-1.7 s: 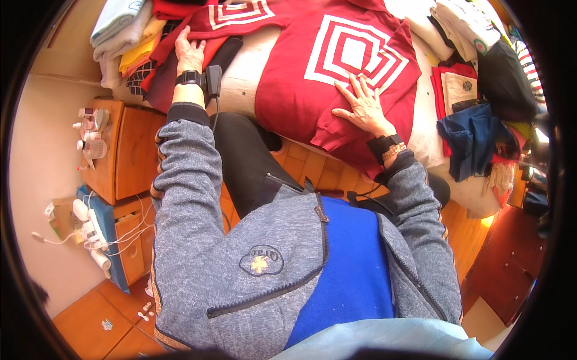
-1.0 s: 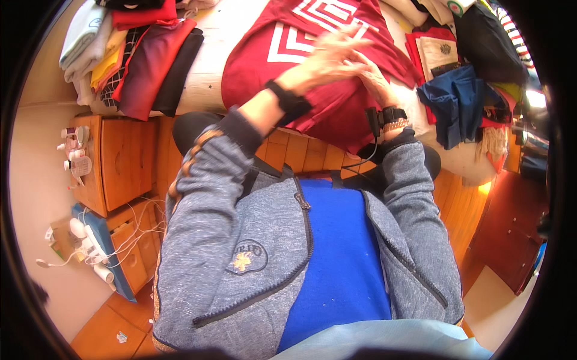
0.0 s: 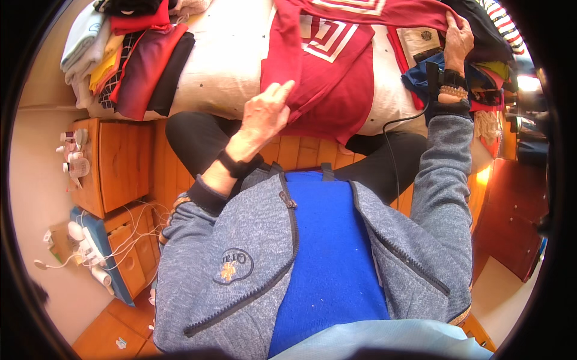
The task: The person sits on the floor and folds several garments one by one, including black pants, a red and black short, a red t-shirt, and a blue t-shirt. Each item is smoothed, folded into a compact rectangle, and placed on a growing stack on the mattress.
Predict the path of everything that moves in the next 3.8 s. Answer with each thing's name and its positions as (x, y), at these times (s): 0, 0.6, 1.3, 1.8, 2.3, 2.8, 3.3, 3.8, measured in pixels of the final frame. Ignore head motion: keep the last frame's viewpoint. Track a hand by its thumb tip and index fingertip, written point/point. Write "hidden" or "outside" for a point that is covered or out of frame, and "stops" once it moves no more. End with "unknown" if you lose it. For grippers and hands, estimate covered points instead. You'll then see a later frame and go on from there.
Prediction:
left hand: (283, 106)/(290, 82) (308, 119)/(316, 99) (281, 17)/(286, 25) (289, 6)/(286, 5) (300, 13)/(305, 5) (305, 67)/(309, 46) (298, 97)/(299, 65) (290, 97)/(290, 72)
right hand: (445, 13)/(449, 15) (445, 21)/(447, 22) (295, 116)/(294, 111) (289, 81)/(295, 56) (288, 82)/(292, 55) (287, 141)/(288, 104) (315, 109)/(313, 75) (331, 85)/(335, 84)

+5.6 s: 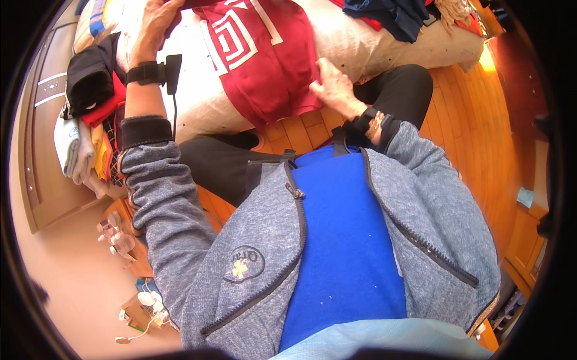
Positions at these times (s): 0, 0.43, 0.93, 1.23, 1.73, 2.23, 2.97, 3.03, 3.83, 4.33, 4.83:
red sweater with white square pattern: (261, 49) (247, 49) (247, 46) (244, 47) (243, 42) (255, 53) (263, 67) (265, 68) (251, 58) stops
left hand: outside (148, 52)/(146, 48) (191, 42)/(187, 25) (254, 71)/(258, 56) (269, 55)/(256, 39) (271, 52)/(254, 34) (276, 52)/(258, 30) (280, 63)/(263, 38) (250, 98)/(236, 101) (240, 103)/(245, 99) (204, 73)/(228, 65)
right hand: (315, 83)/(322, 69) (276, 106)/(273, 89) (277, 41)/(280, 45) (279, 11)/(278, 16) outside outside (252, 34)/(241, 30) (257, 37)/(248, 33) (287, 72)/(290, 66) (293, 67)/(288, 73) (289, 28)/(275, 46)

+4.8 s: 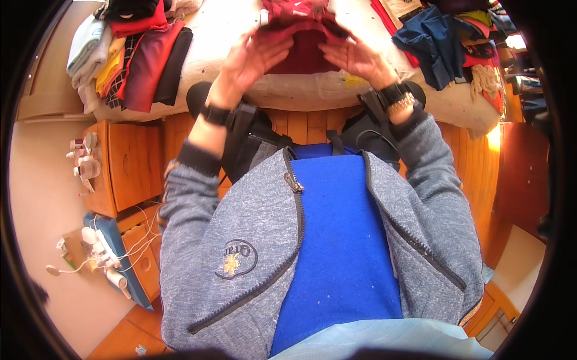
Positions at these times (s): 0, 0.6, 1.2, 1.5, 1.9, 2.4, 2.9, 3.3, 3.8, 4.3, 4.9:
red sweater with white square pattern: (298, 36) (296, 33) (289, 44) (292, 25) (297, 27) (294, 27) (300, 7) (302, 40) (304, 48) (241, 10) (143, 52)
left hand: (254, 29)/(277, 34) (282, 78)/(292, 43) (247, 44)/(254, 31) (267, 12)/(253, 6) (295, 26)/(292, 11) (269, 21)/(253, 19) (243, 14)/(252, 13) (258, 48)/(273, 48) (290, 56)/(279, 50) (210, 28)/(211, 19) (146, 72)/(141, 75)
right hand: (343, 30)/(323, 39) (318, 73)/(297, 40) (329, 44)/(315, 24) (316, 3)/outside (301, 28)/(297, 14) (317, 24)/(325, 7) (311, 2)/outside (328, 31)/(323, 31) (326, 54)/(315, 56) (339, 72)/(331, 79) (332, 88)/(328, 93)

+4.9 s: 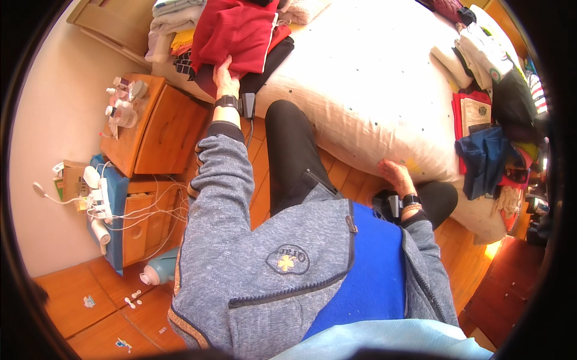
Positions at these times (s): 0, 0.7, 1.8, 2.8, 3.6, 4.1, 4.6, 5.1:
dark blue t-shirt: (484, 159) (484, 159) (484, 159) (487, 159) (412, 146) (388, 133) (389, 133) (417, 142)
left hand: (232, 57)/(222, 56) (215, 57)/(196, 52) unknown
right hand: (387, 160)/(381, 161) (377, 163)/(372, 166) (462, 151)/(487, 158) (485, 156)/(490, 158) (442, 138)/(435, 131) (410, 135)/(412, 126) (406, 138)/(405, 132) (442, 131)/(434, 107)

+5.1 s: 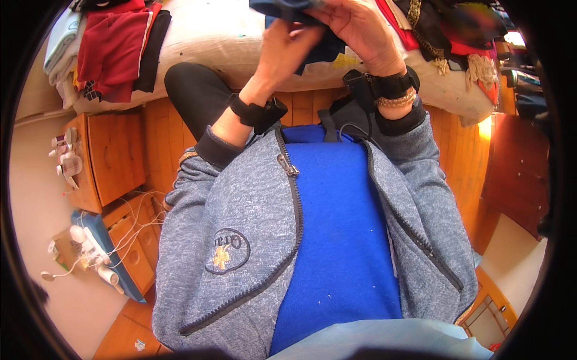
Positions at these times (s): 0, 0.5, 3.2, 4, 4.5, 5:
dark blue t-shirt: (305, 22) (302, 33) (441, 9) (248, 15) (230, 27) (236, 33)
left hand: (310, 26)/(303, 9) (295, 15)/(291, 6) unknown
right hand: outside outside outside (241, 82)/(237, 76) (334, 18)/(321, 29) (327, 11)/(330, 16)

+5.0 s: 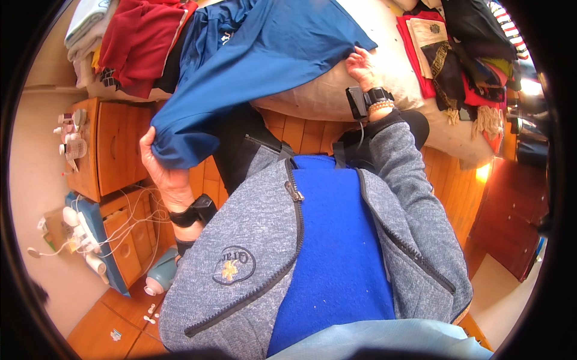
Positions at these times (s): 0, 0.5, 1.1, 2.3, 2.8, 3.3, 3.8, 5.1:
dark blue t-shirt: (270, 54) (278, 69) (289, 71) (116, 9) (308, 76) (303, 80) (307, 81) (309, 93)
left hand: (151, 131)/(163, 118) (199, 138)/(201, 130) (135, 134)/(154, 120) (63, 45)/(67, 11) (176, 97)/(186, 95) (162, 125)/(169, 125) (193, 91)/(188, 88) (189, 61)/(184, 72)
right hand: (356, 44)/(358, 49) (403, 87)/(400, 85) (485, 70)/(480, 62) unknown

